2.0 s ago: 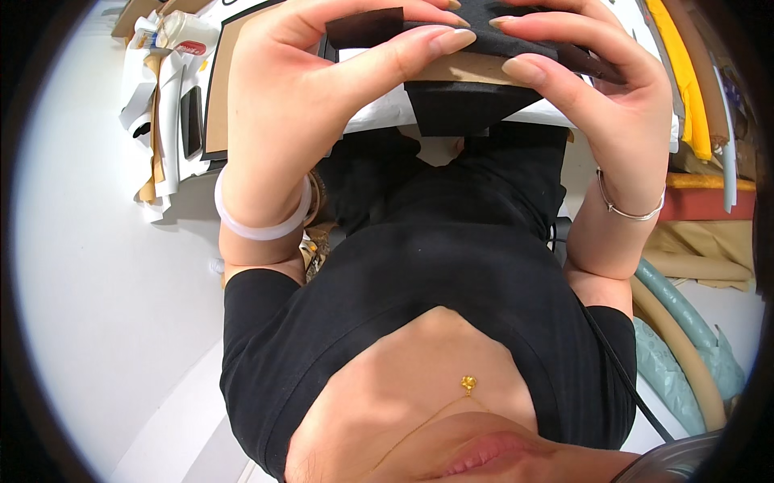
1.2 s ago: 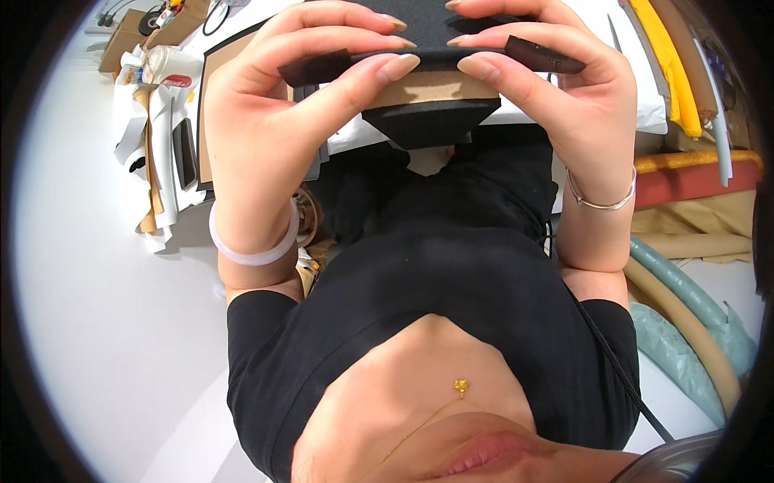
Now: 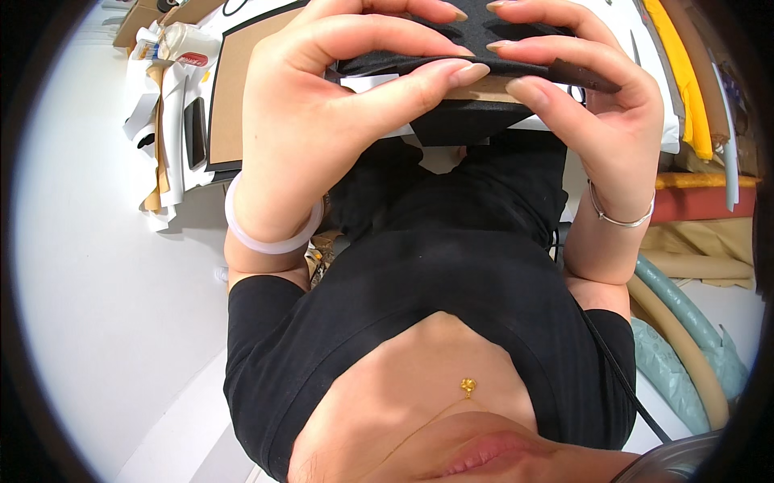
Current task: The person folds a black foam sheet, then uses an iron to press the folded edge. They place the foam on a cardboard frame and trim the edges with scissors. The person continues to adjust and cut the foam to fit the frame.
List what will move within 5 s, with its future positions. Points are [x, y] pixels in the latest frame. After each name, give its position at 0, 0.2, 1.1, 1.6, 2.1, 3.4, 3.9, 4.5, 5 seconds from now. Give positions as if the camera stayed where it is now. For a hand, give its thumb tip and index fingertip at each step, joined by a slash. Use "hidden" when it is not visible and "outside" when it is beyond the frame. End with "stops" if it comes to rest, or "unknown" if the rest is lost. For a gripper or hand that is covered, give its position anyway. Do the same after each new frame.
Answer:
cardboard box frame covered in black foam sheet: [472, 63] [473, 65] [468, 79] [473, 81] [483, 90] [467, 83] [471, 83] [465, 68] [464, 53]
left hand: [446, 78]/[446, 51] [440, 94]/[449, 60] [404, 122]/[415, 94] [421, 108]/[432, 83] [413, 94]/[438, 89] [430, 104]/[437, 102] [420, 122]/[404, 88] [387, 85]/[378, 69] [380, 48]/[383, 42]
right hand: [501, 98]/[502, 58] [503, 106]/[507, 60] [513, 124]/[516, 108] [506, 110]/[514, 100] [512, 122]/[517, 102] [493, 108]/[481, 113] [517, 114]/[528, 103] [543, 78]/[548, 70] [548, 47]/[541, 40]

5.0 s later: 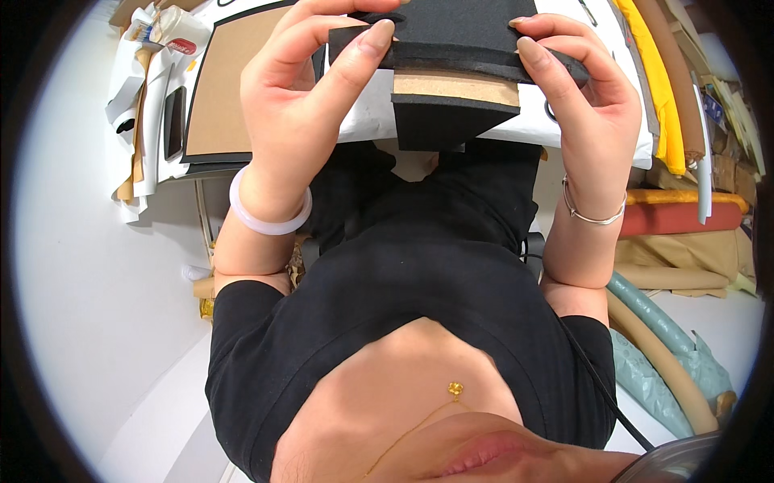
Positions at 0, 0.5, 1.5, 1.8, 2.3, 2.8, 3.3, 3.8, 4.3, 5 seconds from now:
cardboard box frame covered in black foam sheet: [453, 58] [454, 56] [455, 81] [459, 74] [455, 64] [503, 81] [540, 77] [529, 63] [449, 21] [430, 83]
left hand: [375, 45]/[379, 40] [353, 35]/[381, 38] [397, 128]/[268, 39] [433, 151]/[388, 94] [429, 95]/[460, 68] unknown
right hand: [533, 58]/[528, 51] [549, 52]/[533, 50] [514, 133]/[599, 98] [460, 145]/[505, 77] [431, 120]/[439, 97] unknown

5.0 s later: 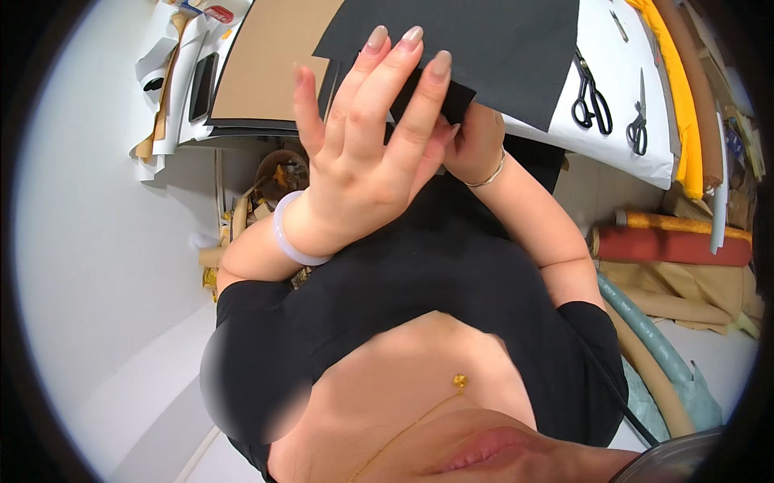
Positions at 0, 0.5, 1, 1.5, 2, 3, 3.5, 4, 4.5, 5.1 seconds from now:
cardboard box frame covered in black foam sheet: [466, 66] [482, 71] [490, 70] [445, 63] [444, 53] [444, 63] [453, 41] outside outside outside
left hand: [433, 122]/[430, 53] [440, 124]/[448, 73] [434, 118]/[453, 71] [392, 73]/[387, 37] [392, 60]/[388, 36] [380, 34]/[359, 15] [430, 80]/[433, 58] [499, 35]/[487, 6] unknown
right hand: [409, 105]/[414, 67] [410, 118]/[410, 84] [418, 118]/[422, 87] [465, 103]/[490, 43] [482, 102]/[484, 86] [492, 107]/[488, 80] [494, 72]/[460, 37] outside unknown

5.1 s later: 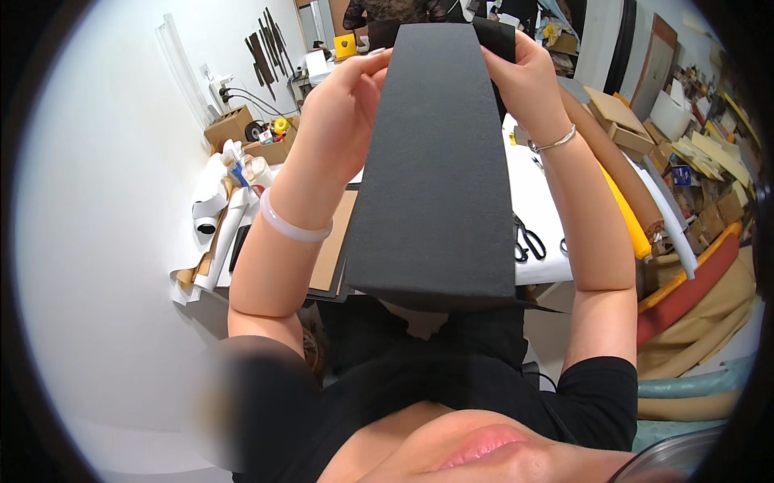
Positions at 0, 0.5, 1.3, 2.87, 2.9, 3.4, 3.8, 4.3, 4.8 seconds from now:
cardboard box frame covered in black foam sheet: [435, 169] [473, 177] [477, 175] [423, 240] [424, 241] [428, 241] [427, 233] [437, 229] [443, 228]
left hand: [372, 46]/[398, 54] [403, 48]/[397, 38] [414, 46]/[418, 30] [400, 230]/[411, 229] [398, 231]/[409, 229] [423, 231]/[427, 218] [420, 215]/[425, 209] [422, 220]/[431, 209] [438, 220]/[447, 208]
right hand: [468, 51]/[471, 41] [470, 48]/[469, 38] [478, 51]/[469, 34] [457, 230]/[445, 226] [456, 232]/[446, 228] [457, 210]/[455, 204] [447, 188]/[436, 178] [452, 216]/[446, 173] [454, 217]/[448, 172]

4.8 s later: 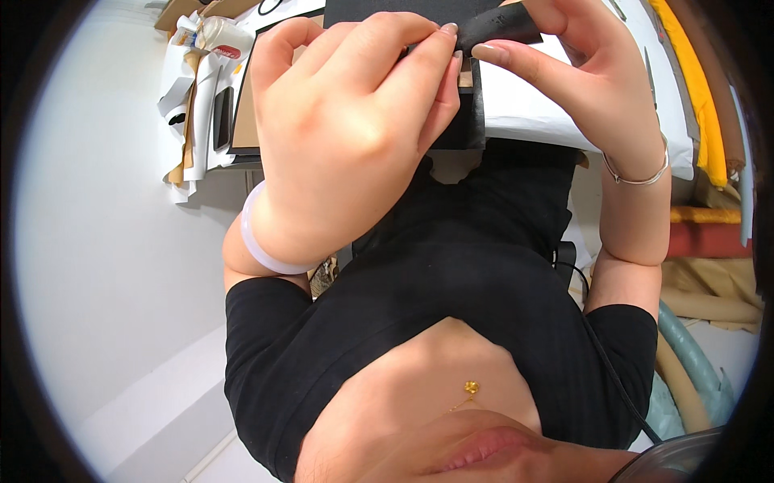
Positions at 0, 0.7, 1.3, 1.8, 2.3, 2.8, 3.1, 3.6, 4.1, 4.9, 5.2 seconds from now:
cardboard box frame covered in black foam sheet: [460, 72] [468, 69] [469, 63] [459, 61] [462, 68] [465, 70] [455, 67] [442, 71] [434, 79] [439, 92] [443, 92]
left hand: [450, 57]/[468, 34] [425, 62]/[452, 42] [418, 64]/[447, 45] [412, 73]/[443, 46] [416, 69]/[450, 42] [415, 72]/[448, 50] [406, 71]/[431, 51] [398, 78]/[426, 57] [417, 70]/[432, 52] [438, 69]/[444, 47] [440, 76]/[443, 47]
right hand: [484, 52]/outside [494, 62]/outside [488, 70]/outside [490, 74]/outside [489, 74]/outside [469, 83]/outside [476, 74]/[478, 3] [483, 75]/outside [487, 85]/[474, 16] [493, 46]/[486, 27] [494, 44]/[488, 28]

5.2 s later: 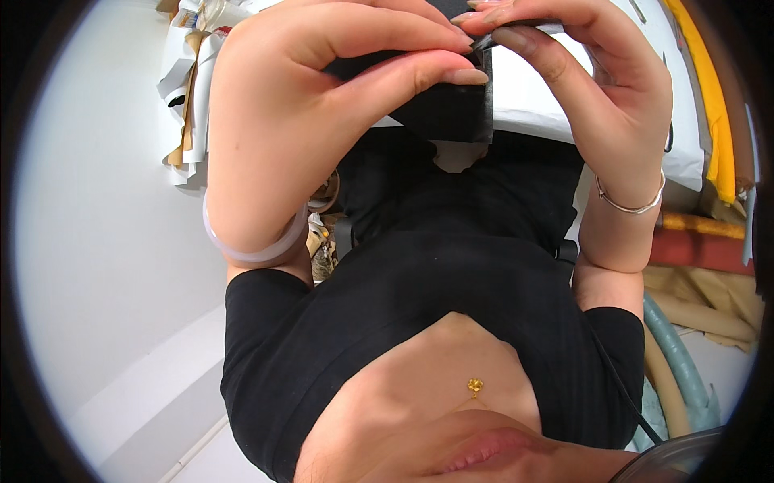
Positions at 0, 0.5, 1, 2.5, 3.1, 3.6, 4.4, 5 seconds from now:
cardboard box frame covered in black foam sheet: [447, 87] [456, 89] [466, 90] [443, 59] [426, 18] outside outside [434, 10]
left hand: [445, 68]/[450, 36] [441, 72]/[456, 51] [444, 69]/[460, 51] [408, 100]/[406, 67] [417, 118]/[409, 97] [389, 100]/[390, 77] [390, 89]/[397, 75] [413, 70]/[411, 46]
right hand: [509, 36]/[503, 18] [504, 42]/[504, 26] [503, 43]/[507, 28] [504, 94]/[492, 84] [488, 119]/[484, 98] unknown

